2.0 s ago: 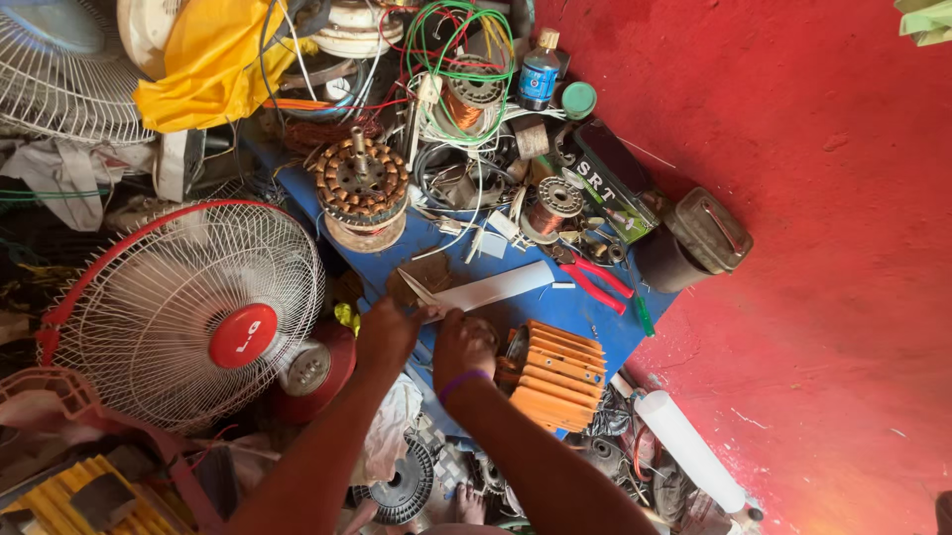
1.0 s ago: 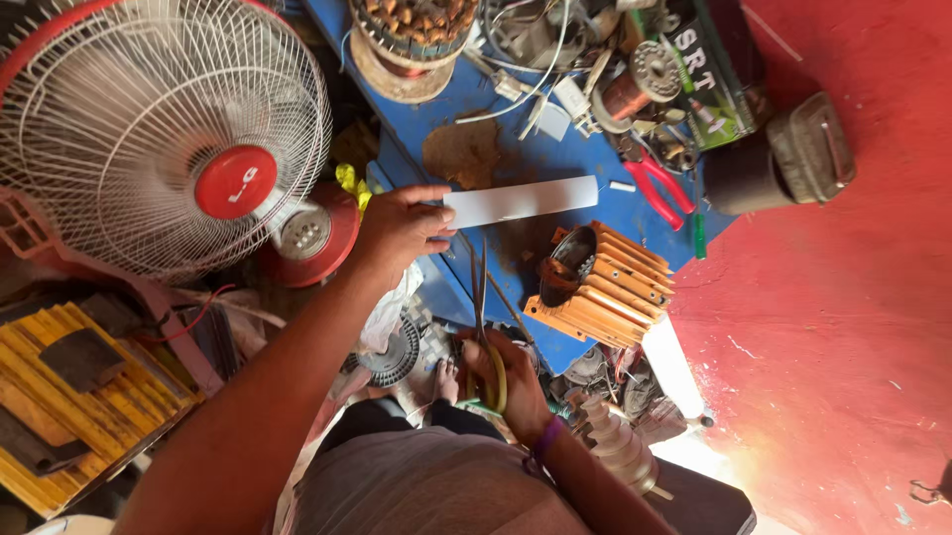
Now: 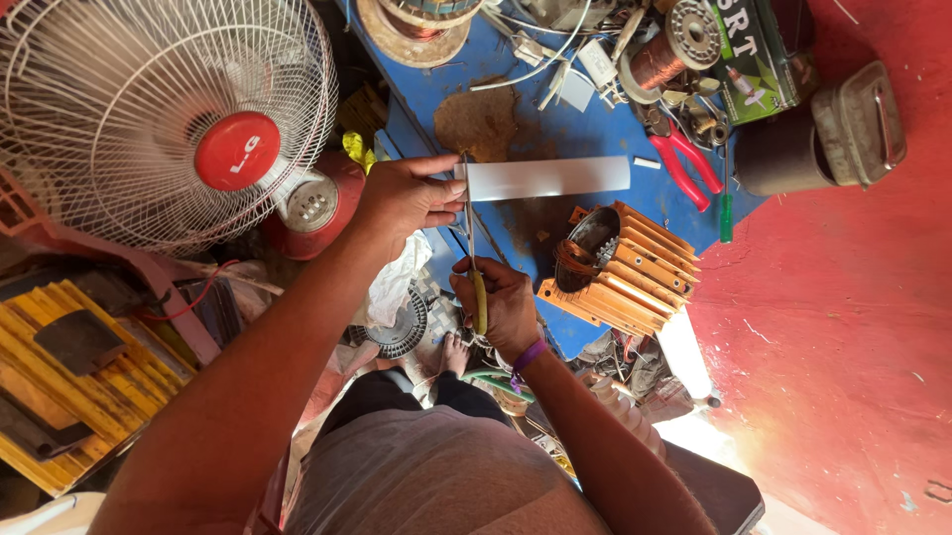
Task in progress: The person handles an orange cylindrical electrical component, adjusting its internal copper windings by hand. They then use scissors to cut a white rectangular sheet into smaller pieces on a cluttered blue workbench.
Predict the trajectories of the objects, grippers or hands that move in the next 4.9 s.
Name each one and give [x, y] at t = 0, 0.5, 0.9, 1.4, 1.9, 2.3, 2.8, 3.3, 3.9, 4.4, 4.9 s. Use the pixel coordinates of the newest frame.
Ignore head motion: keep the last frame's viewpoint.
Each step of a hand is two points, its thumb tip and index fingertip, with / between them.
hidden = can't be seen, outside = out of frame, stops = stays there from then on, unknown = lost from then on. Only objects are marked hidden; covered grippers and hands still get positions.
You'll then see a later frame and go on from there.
yellow-handled scissors: [473, 262] [472, 232] [493, 149] stops
long white sheet strip: [543, 178] [491, 129] stops
small white sheet piece: hidden [457, 172] [453, 187] [583, 366] [657, 419] [681, 434] [717, 421] [757, 414] hidden hidden hidden
orange finned motor housing with copper windings: [625, 269] [625, 269] [625, 269] [625, 269] [625, 269] [625, 269] [625, 269] [625, 269] [546, 252] [516, 249] [504, 246]
left hand: [460, 186]/[457, 162] [455, 185]/[454, 157] [446, 182]/[443, 167] [575, 368]/[573, 364] [636, 432]/[668, 413] [663, 435]/[689, 413] [691, 427]/[722, 416] [628, 419]/[633, 397] [500, 206]/[482, 196] [456, 167]/[447, 179] [455, 163]/[445, 182]
right hand: [450, 279]/[451, 276] [448, 251]/[460, 245] [490, 174]/[489, 157] [589, 383]/[592, 367] [649, 432]/[660, 419] [669, 435]/[691, 426] [712, 434]/[736, 431] [758, 432]/[770, 421] [642, 285]/[633, 282] [618, 291]/[612, 284] [602, 298]/[593, 286]

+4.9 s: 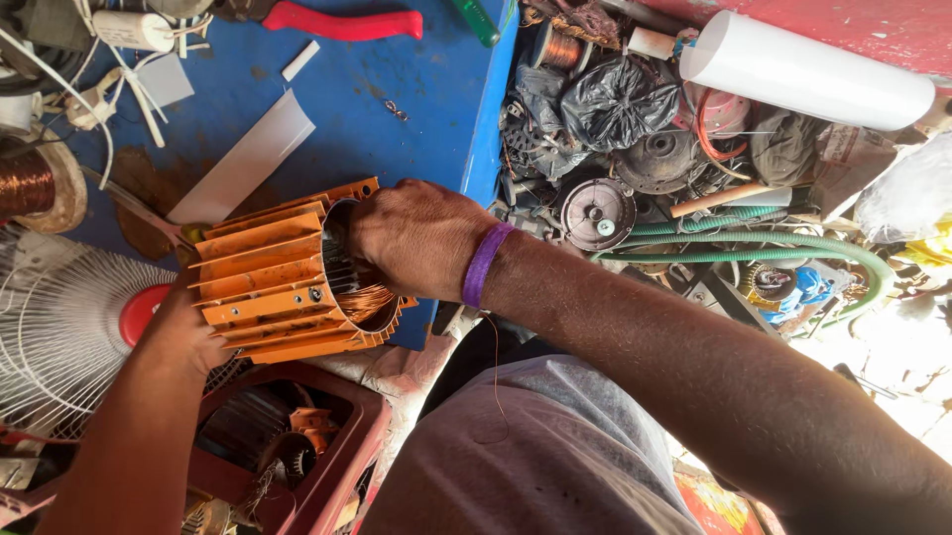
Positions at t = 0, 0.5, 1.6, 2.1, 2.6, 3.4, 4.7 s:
left hand: [215, 241]/[253, 242] [204, 240]/[245, 243] [205, 243]/[244, 242] [200, 243]/[237, 241] [208, 240]/[248, 245] [200, 254]/[234, 251] [206, 248]/[244, 250]
right hand: [386, 259]/[370, 255] [372, 276]/[356, 260] [354, 277]/[339, 264] [349, 272]/[339, 259] [355, 284]/[322, 230] [346, 282]/[305, 224] [332, 269]/[342, 265]

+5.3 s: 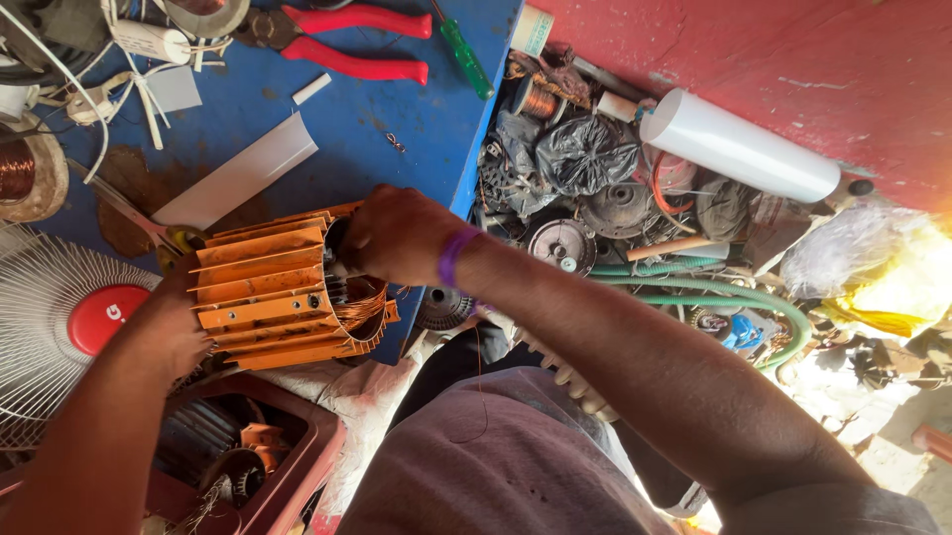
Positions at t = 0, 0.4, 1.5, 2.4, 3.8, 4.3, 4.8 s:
orange finned motor housing with copper windings: [290, 288] [315, 281] [301, 269] [275, 278] [315, 233] [320, 237] [313, 245]
left hand: [228, 258]/[245, 254] [343, 227]/[253, 181] [311, 322]/[261, 278] [312, 326]/[224, 283] [349, 316]/[329, 303] [352, 313]/[335, 302] [340, 304]/[323, 291]
right hand: [335, 271]/[341, 267] [437, 305]/[366, 276] [388, 359]/[347, 339] [368, 358]/[335, 341] [401, 293]/[353, 275] [389, 286]/[355, 283] [378, 297]/[347, 286]

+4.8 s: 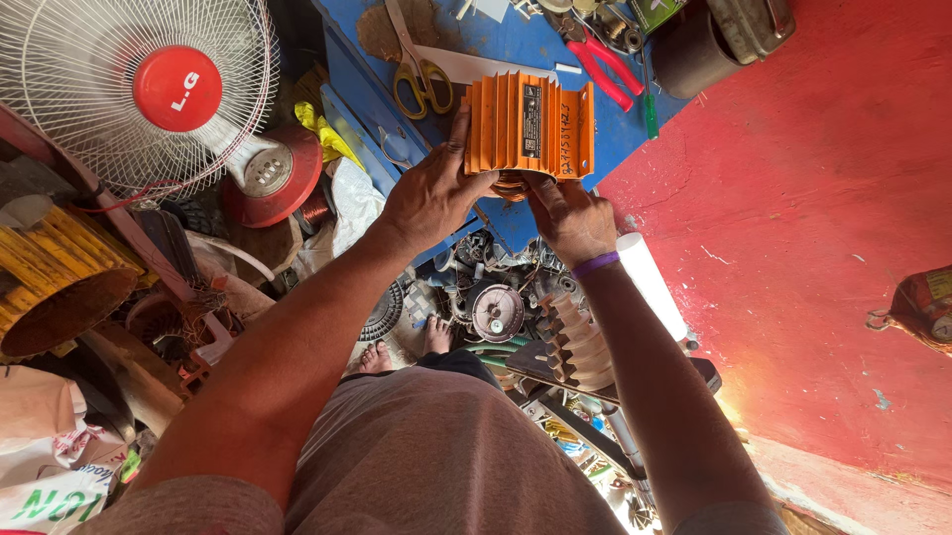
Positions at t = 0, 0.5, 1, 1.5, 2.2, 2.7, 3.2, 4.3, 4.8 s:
left hand: [483, 181]/[493, 162] [488, 201]/[489, 176] [479, 187]/[482, 175] [478, 187]/[476, 184] [494, 195]/[476, 182] [489, 194]/[476, 175] [488, 188]/[482, 183] [467, 170]/[448, 118] [488, 177]/[454, 121]
right hand: [528, 191]/[527, 167] [529, 192]/[522, 175] [520, 193]/[512, 178] [507, 211]/[507, 177] [504, 197]/[515, 178] [516, 195]/[517, 175] [514, 184]/[511, 170] [524, 168]/[538, 155] [513, 182]/[541, 174]

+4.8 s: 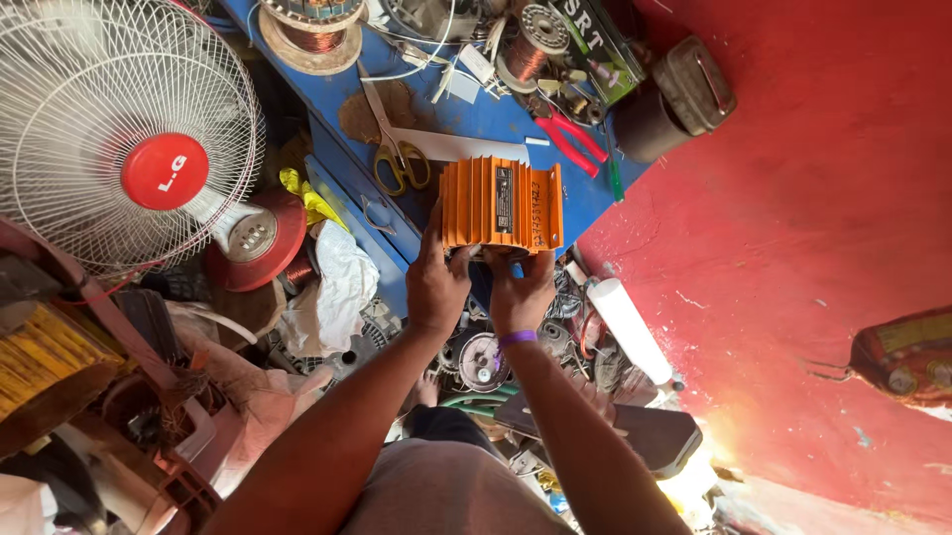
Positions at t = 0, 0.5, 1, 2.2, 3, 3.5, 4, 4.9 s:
left hand: [469, 247]/[435, 201] [452, 250]/[440, 204] [460, 248]/[446, 199] [476, 251]/[443, 206] [473, 251]/[444, 211] [473, 249]/[448, 210] [475, 247]/[447, 203] [536, 318]/[496, 253]
right hand: [493, 249]/[518, 241] [525, 250]/[532, 242] [526, 249]/[536, 243] [499, 257]/[521, 246] [516, 258]/[533, 260] [514, 253]/[538, 237] [514, 254]/[537, 240] [566, 171]/[560, 180]

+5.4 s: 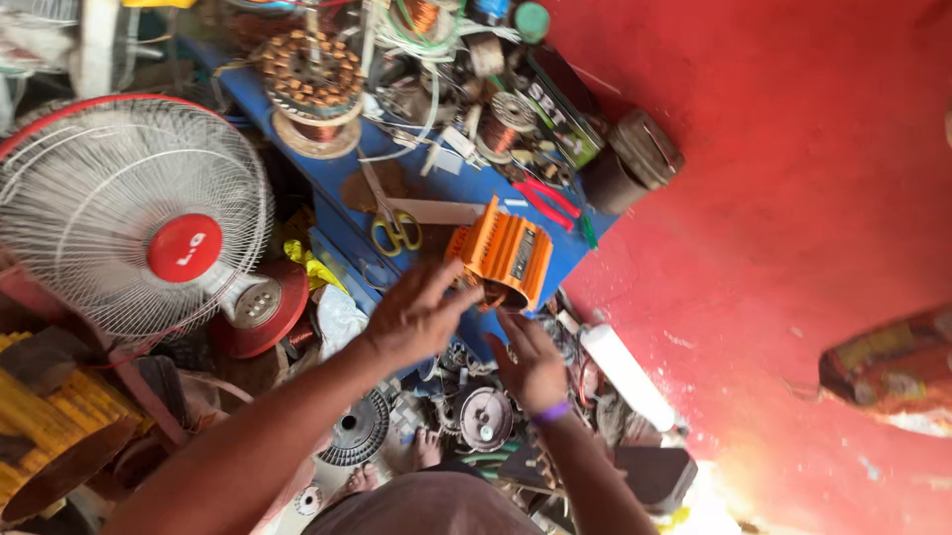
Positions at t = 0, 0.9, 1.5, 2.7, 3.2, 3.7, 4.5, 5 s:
left hand: [458, 311]/[476, 289] [451, 295]/[465, 286] [458, 297]/[466, 276] [453, 294]/[458, 274] [458, 302]/[462, 274] [442, 282]/[459, 268] [471, 282]/[449, 253] [458, 276]/[454, 274]
right hand: [493, 336]/[502, 312] [476, 324]/[492, 297] [476, 312]/[494, 289] [489, 305]/[525, 273] [479, 310]/[494, 289] [481, 306]/[495, 297] [500, 297]/[522, 282] [502, 298]/[528, 279]

